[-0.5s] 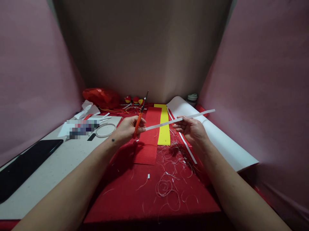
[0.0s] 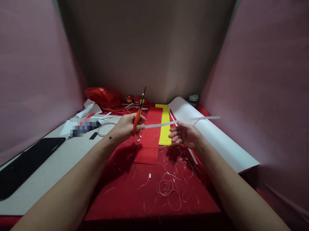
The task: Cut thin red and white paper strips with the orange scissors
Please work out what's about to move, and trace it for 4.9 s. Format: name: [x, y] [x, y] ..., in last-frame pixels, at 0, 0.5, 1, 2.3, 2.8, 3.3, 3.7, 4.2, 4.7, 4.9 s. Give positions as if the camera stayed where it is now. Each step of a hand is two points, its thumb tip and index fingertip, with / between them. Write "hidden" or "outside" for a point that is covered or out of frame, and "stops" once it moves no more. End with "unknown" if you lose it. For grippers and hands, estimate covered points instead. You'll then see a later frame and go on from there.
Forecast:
orange-handled scissors: [140, 111] [137, 109] [124, 109] [158, 140] [159, 139] [159, 139] [159, 139] [161, 140] stops
thin red and white paper strip: [180, 122] [163, 123] [231, 149] [175, 123] [176, 124] [177, 124] stops
left hand: [146, 127]/[145, 122] [144, 124]/[144, 118] [139, 120]/[137, 116] [155, 152]/[152, 151] [157, 151]/[154, 148] [157, 152]/[153, 148] [153, 149]/[151, 147] [156, 152]/[154, 150] stops
right hand: [177, 123]/[172, 130] [159, 123]/[159, 127] [247, 38]/[240, 41] [175, 125]/[175, 126] [176, 124]/[176, 126] [177, 125]/[178, 127] stops

